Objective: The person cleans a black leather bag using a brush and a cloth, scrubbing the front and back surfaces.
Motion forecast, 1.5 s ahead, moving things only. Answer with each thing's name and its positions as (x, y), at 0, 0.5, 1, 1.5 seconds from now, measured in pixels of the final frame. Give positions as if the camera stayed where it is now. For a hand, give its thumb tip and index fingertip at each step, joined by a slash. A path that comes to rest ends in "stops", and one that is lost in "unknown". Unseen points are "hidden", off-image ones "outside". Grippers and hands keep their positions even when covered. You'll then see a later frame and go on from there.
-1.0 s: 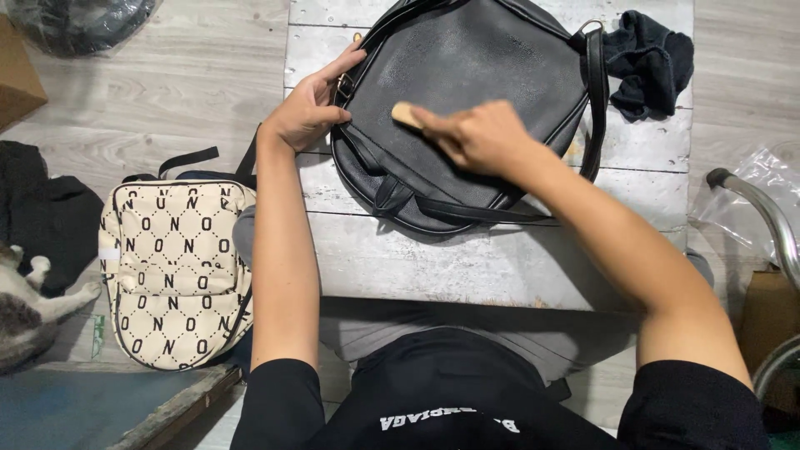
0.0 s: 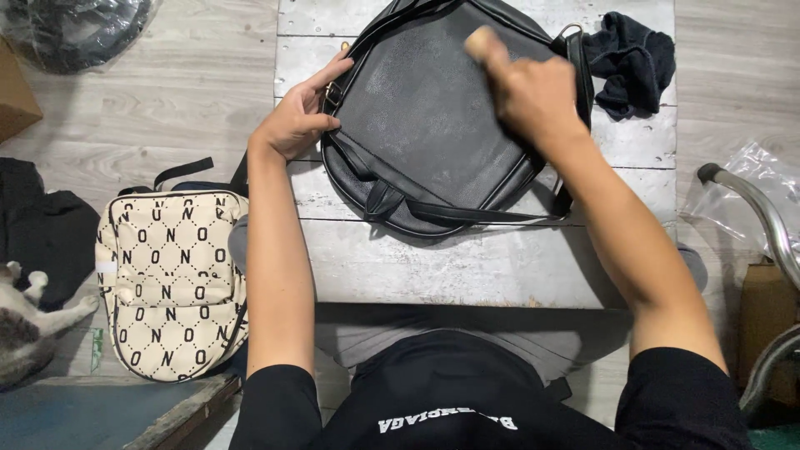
wooden-handled brush: (481, 46) (491, 22) (513, 45) (497, 26)
right hand: (494, 84)/(472, 45) (508, 58)/(486, 21) (532, 82)/(513, 44) (514, 60)/(495, 25)

